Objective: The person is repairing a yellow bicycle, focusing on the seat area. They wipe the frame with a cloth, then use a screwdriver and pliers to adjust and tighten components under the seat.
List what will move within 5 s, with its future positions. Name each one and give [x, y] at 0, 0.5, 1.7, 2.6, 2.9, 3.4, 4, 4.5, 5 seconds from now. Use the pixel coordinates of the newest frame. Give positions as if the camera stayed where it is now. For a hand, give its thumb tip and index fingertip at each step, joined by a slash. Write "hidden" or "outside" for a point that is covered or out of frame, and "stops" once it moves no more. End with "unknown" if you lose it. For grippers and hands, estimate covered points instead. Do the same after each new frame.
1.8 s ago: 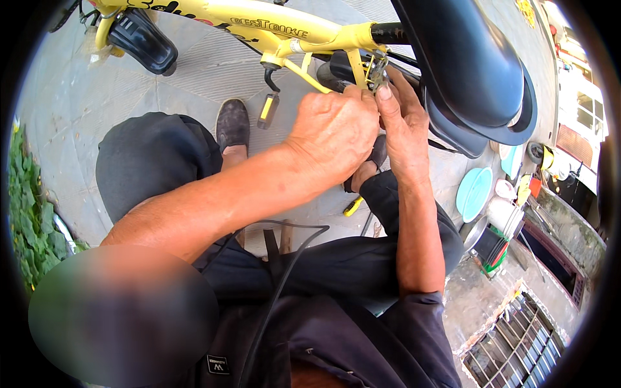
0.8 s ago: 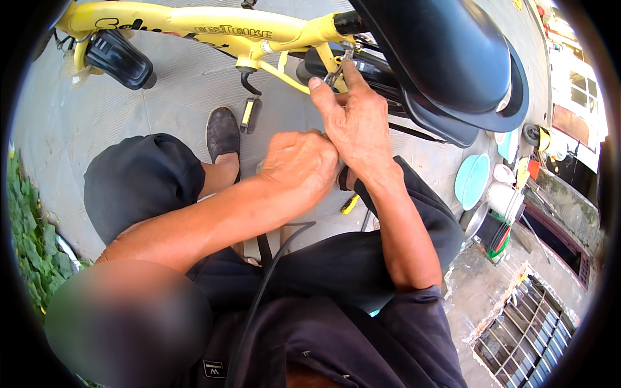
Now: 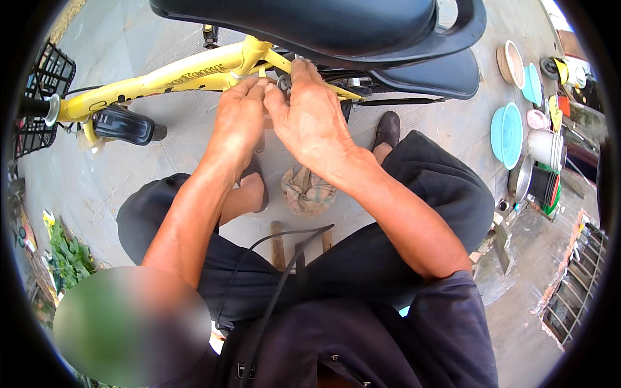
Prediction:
perforated silver metal bracket: [287, 80] [308, 61] [308, 65] [299, 69] [299, 67] [300, 63] [298, 66] [301, 67] [290, 72]
left hand: [263, 83]/[273, 82] [298, 82]/[307, 86] [296, 102]/[304, 99] [274, 76]/[284, 82] [280, 68]/[282, 73] [276, 64]/[288, 74] [268, 57]/[288, 70] [269, 52]/[289, 68] [274, 56]/[289, 70]
right hand: [276, 88]/[302, 67] [313, 84]/[314, 72] [304, 91]/[314, 74] [286, 104]/[303, 81] [285, 99]/[303, 82] [286, 89]/[304, 80] [278, 91]/[298, 73] [294, 94]/[297, 78] [279, 119]/[302, 84]

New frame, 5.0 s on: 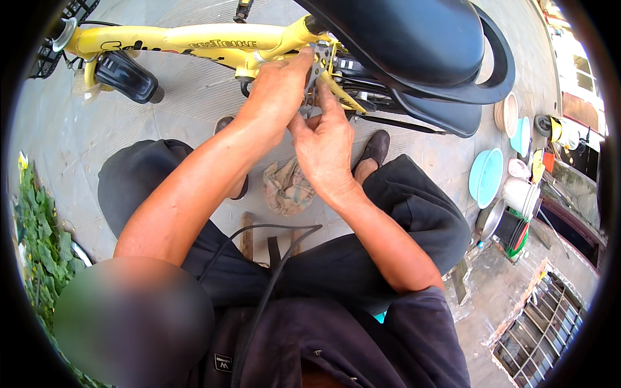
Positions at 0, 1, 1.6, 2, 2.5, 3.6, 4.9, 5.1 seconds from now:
perforated silver metal bracket: [316, 70] [327, 71] [322, 63] [322, 66] [318, 72] [312, 72] [303, 75] [300, 74]
left hand: [308, 51]/[313, 68] [311, 51]/[316, 68] [305, 47]/[316, 71] [304, 47]/[314, 71] [303, 47]/[311, 65] [292, 47]/[298, 63] [300, 45]/[310, 54] [300, 45]/[311, 54]
right hand: [293, 112]/[322, 85] [304, 99]/[323, 85] [310, 78]/[319, 80] [309, 78]/[316, 77] [306, 88]/[319, 85] [307, 88]/[325, 87] [324, 74]/[323, 62] [322, 72]/[321, 62]

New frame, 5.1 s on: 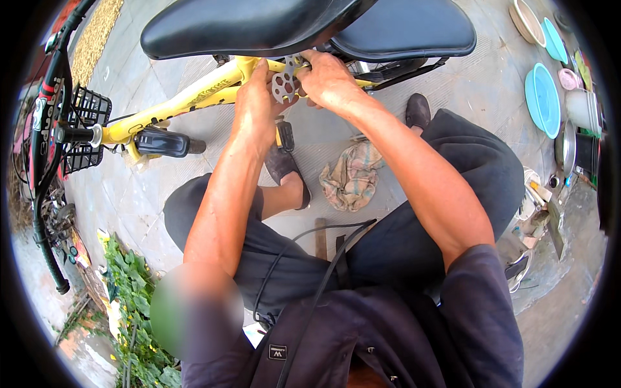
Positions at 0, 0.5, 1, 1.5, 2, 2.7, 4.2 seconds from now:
yellow-handled screwdriver: [427, 182] [427, 182] [427, 182] [427, 182] [427, 182] [426, 169] [313, 213]
left hand: [262, 62]/[282, 62] [262, 61]/[281, 63] [248, 68]/[268, 72] [241, 102]/[248, 109] [256, 120]/[258, 129] [263, 134]/[263, 142] [319, 169]/[307, 151]
right hand: [302, 71]/[302, 62] [301, 72]/[305, 64] [305, 82]/[309, 73] [504, 154]/[496, 152] [434, 213]/[433, 212] [410, 180]/[416, 179] [299, 206]/[323, 169]

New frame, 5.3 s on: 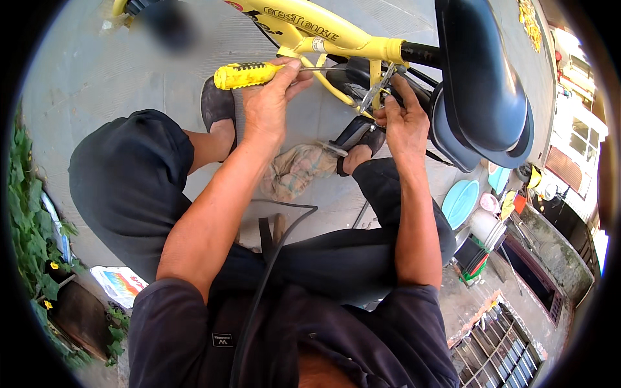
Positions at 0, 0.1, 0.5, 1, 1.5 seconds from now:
perforated silver metal bracket: [378, 87] [379, 89] [383, 94] [387, 99] [386, 101]
yellow-handled screwdriver: [254, 74] [246, 73] [246, 75] [262, 75] [266, 92]
left hand: [293, 63]/[293, 59] [287, 62]/[287, 60] [295, 66]/[296, 63] [306, 73]/[309, 67] [284, 81]/[285, 81]
right hand: [390, 99]/[394, 80] [390, 95]/[393, 78] [393, 98]/[398, 79] [394, 103]/[398, 86] [387, 125]/[401, 103]

